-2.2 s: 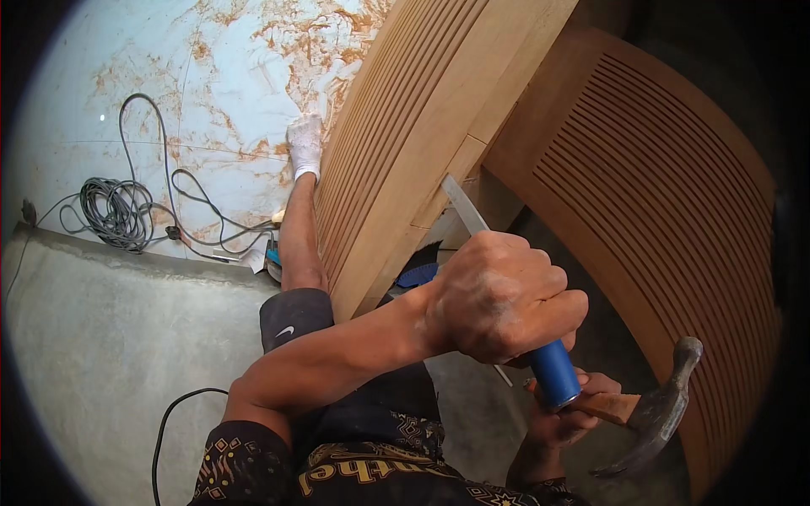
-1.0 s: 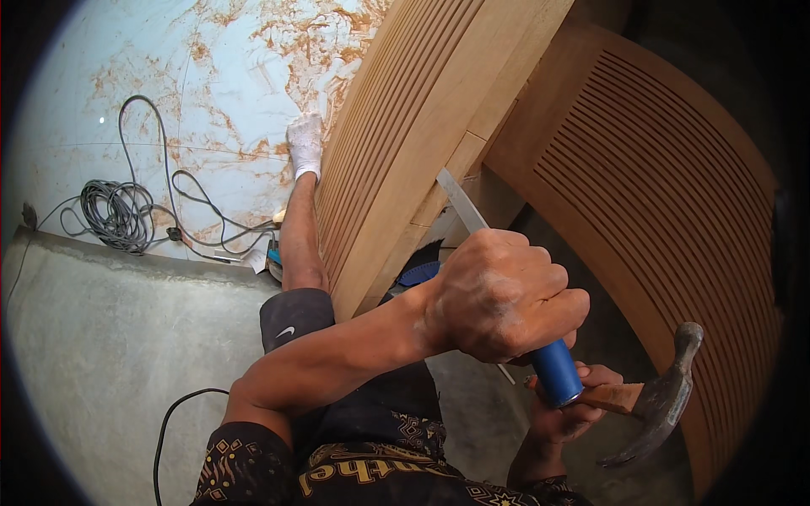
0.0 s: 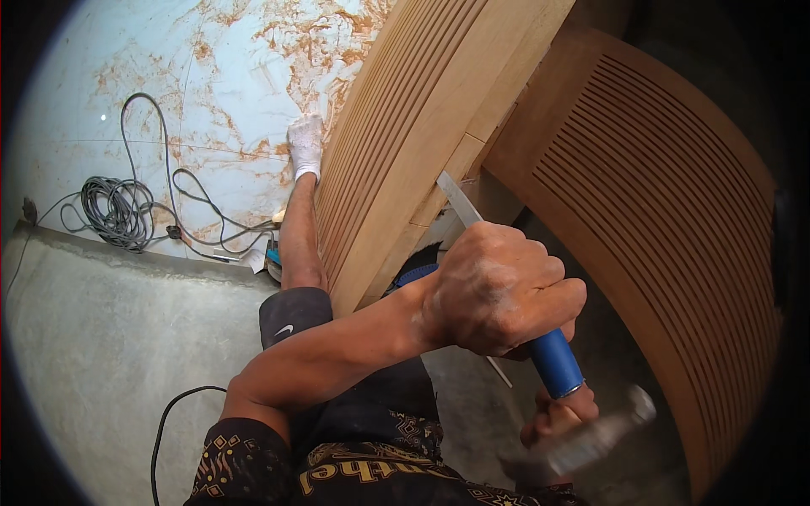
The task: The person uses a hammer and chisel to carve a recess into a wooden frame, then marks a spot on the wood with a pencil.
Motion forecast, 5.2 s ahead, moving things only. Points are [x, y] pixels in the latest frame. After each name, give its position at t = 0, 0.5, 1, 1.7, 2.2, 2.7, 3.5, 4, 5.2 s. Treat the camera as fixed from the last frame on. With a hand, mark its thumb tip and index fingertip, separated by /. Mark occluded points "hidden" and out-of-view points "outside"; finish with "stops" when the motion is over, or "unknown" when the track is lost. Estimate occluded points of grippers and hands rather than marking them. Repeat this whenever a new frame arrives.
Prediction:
blue-handled chisel: [508, 286] [507, 284] [504, 285] [523, 270] [500, 294] [500, 294] [494, 298] [486, 297] [489, 309]
claw hammer with wooden handle: [572, 434] [572, 442] [556, 414] [581, 419] [597, 407] [597, 417] [554, 439] [542, 424] [608, 403]
left hand: [564, 317]/[535, 304] [562, 315]/[533, 304] [559, 315]/[530, 304] [588, 284]/[555, 289] [546, 322]/[535, 315] [546, 318]/[533, 316] [549, 329]/[520, 317] [534, 339]/[509, 325] [529, 334]/[535, 321]
right hand: [537, 416]/[552, 397] [519, 418]/[545, 401] [524, 406]/[534, 399] [540, 424]/[555, 383] [553, 408]/[566, 374] [554, 424]/[567, 382] [517, 402]/[536, 395] [515, 391]/[526, 394] [573, 417]/[561, 376]

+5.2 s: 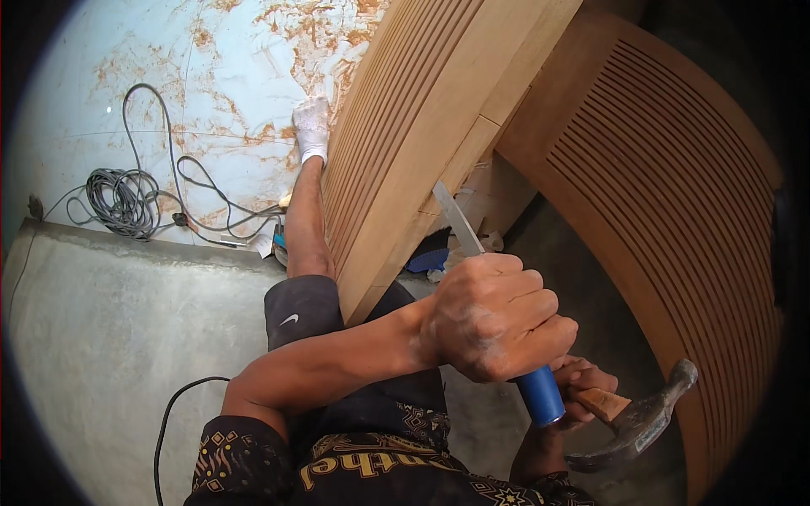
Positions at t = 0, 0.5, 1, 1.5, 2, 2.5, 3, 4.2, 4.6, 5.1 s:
claw hammer with wooden handle: [616, 411] [616, 407] [602, 444] [552, 428] [543, 422] [537, 420] [571, 374] [597, 370] [597, 364] [601, 359]
left hand: [539, 334]/[547, 322] [553, 338]/[533, 327] [558, 336]/[532, 325] [552, 336]/[523, 326] [546, 319]/[517, 331] [537, 335]/[509, 324] [559, 306]/[529, 315] [553, 339]/[527, 334] [551, 334]/[528, 330] [556, 335]/[535, 327]
right hand: [579, 425]/[571, 378] [578, 422]/[569, 375] [561, 446]/[566, 397] [533, 407]/[543, 403] [518, 407]/[537, 401] [508, 404]/[522, 392] [539, 381]/[549, 356] [555, 391]/[547, 363] [557, 387]/[549, 358] [556, 383]/[545, 358]

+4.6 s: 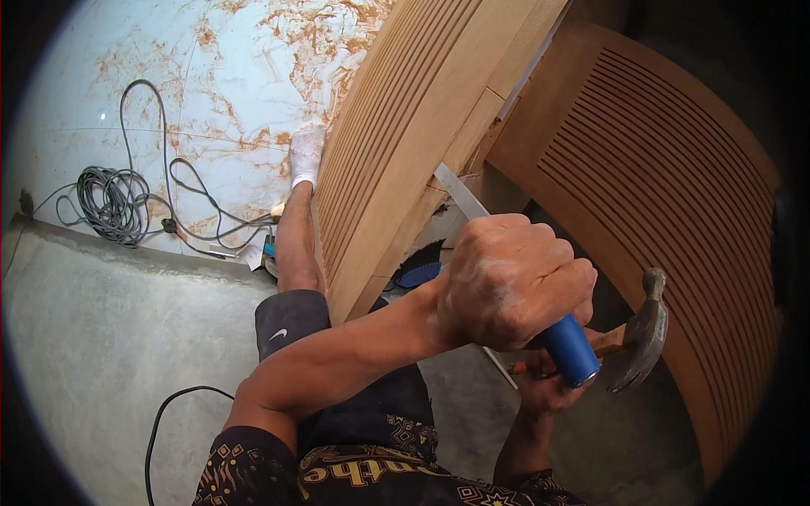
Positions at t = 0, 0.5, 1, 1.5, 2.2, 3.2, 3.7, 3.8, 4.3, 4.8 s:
blue-handled chisel: [515, 276] [519, 275] [519, 274] [518, 274] [517, 273] [520, 269] [518, 269] [515, 268] [521, 270] [528, 297]
claw hammer with wooden handle: [616, 340] [617, 337] [618, 334] [618, 335] [619, 335] [595, 398] [605, 422] [589, 391] [595, 398] [623, 384]
left hand: [578, 294]/[557, 290] [583, 295]/[562, 287] [584, 295]/[565, 285] [584, 296]/[561, 285] [585, 295]/[562, 285] [580, 269]/[561, 283] [581, 270]/[564, 282] [574, 269]/[556, 280] [581, 270]/[563, 280] [594, 327]/[562, 318]
right hand: [580, 367]/[564, 343] [576, 367]/[559, 346] [577, 365]/[560, 343] [571, 367]/[574, 338] [576, 368]/[557, 344] [563, 413]/[559, 384] [575, 427]/[582, 373] [602, 403]/[583, 364] [556, 384]/[562, 369] [580, 403]/[580, 364]

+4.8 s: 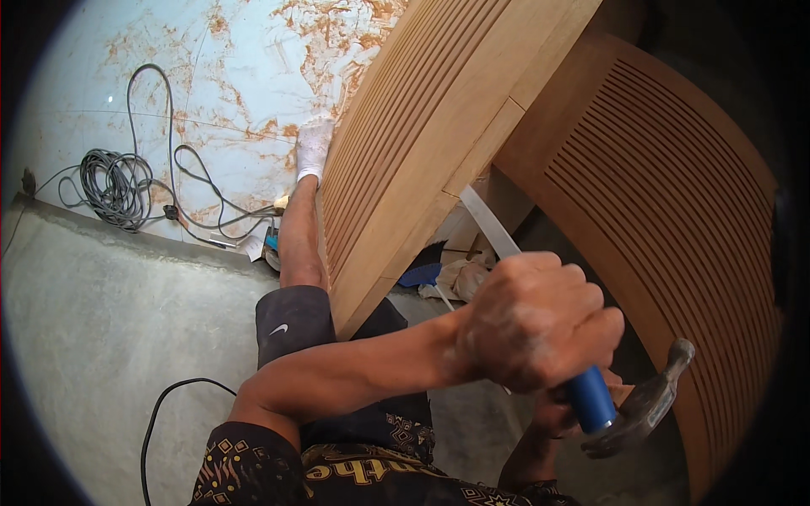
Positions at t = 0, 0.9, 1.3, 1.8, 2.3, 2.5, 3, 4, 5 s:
blue-handled chisel: [535, 310] [521, 300] [520, 303] [521, 307] [530, 294] [515, 300] stops
claw hammer with wooden handle: [620, 400] [622, 379] [620, 378] [583, 367] [609, 355] [619, 363] [622, 357] stops
left hand: [599, 344]/[568, 333] [572, 302]/[549, 317] [570, 305]/[542, 320] [567, 318]/[541, 325] [573, 298]/[544, 315] [564, 316]/[552, 314] [564, 327]/[563, 311] [563, 321]/[556, 312] [568, 311]/[547, 318]
right hand: [576, 416]/[579, 377] [592, 391]/[588, 360] [591, 392]/[584, 358] [561, 377]/[560, 354] [575, 372]/[566, 353] [594, 384]/[584, 350] [599, 380]/[589, 342] [600, 378]/[585, 341] [597, 378]/[580, 342]

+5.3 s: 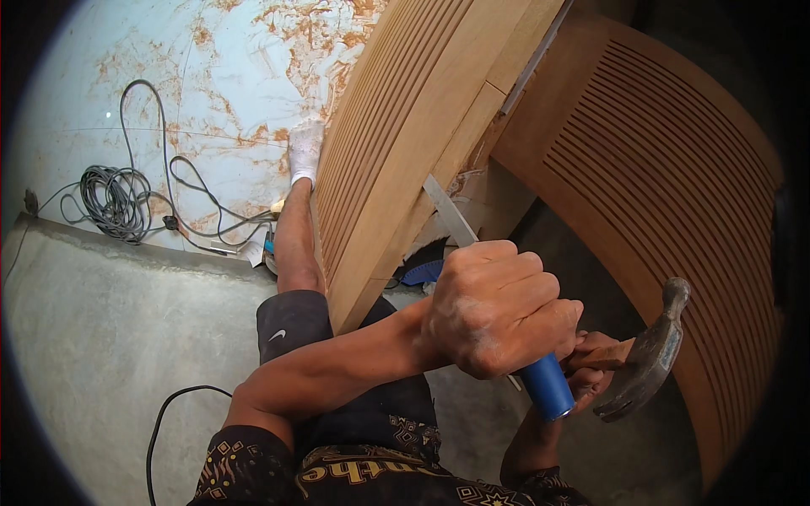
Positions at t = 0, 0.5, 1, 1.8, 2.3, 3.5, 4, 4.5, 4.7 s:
blue-handled chisel: [497, 300] [499, 300] [504, 297] [504, 295] [517, 283] [541, 196] [528, 161] [528, 155] [530, 154]
claw hammer with wooden handle: [620, 354] [623, 353] [625, 423] [575, 439] [605, 421] [552, 244] [552, 218] stops
left hand: [556, 305]/[528, 319] [557, 300]/[526, 321] [562, 299]/[531, 316] [566, 316]/[545, 309] [586, 280]/[555, 294] [572, 226]/[578, 204] [578, 203]/[553, 168] [578, 197]/[554, 162] [578, 195]/[550, 161]
right hand: [594, 381]/[578, 339] [596, 381]/[579, 338] [579, 426]/[584, 382] [553, 408]/[555, 401] [557, 418]/[568, 384] [555, 252]/[540, 251] [558, 224]/[539, 216] unknown

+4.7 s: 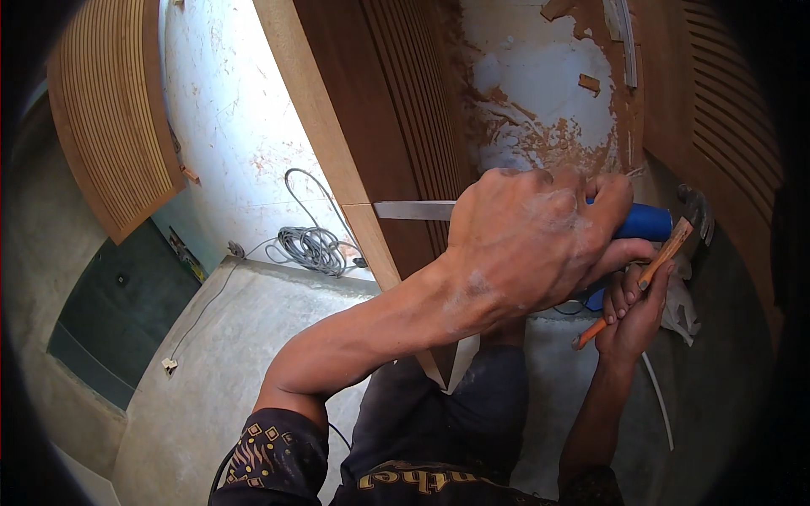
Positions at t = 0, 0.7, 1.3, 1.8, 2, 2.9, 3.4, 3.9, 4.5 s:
claw hammer with wooden handle: [664, 256] [670, 266] [677, 291] [668, 277] [663, 274] [666, 271] [663, 277] [642, 269] [661, 277]
left hand: [637, 258]/[583, 204] [632, 266]/[583, 203] [626, 260]/[574, 208] [625, 266]/[574, 213] [624, 265]/[573, 215] [622, 258]/[573, 209] [620, 257]/[567, 209] [614, 254]/[565, 210] [605, 258]/[555, 215]
right hand: [673, 265]/[644, 256] [679, 276]/[649, 266] [681, 321]/[657, 267] [662, 317]/[638, 266] [657, 319]/[631, 267] [660, 311]/[636, 261] [669, 315]/[657, 263] [659, 310]/[646, 260] [656, 308]/[638, 261]

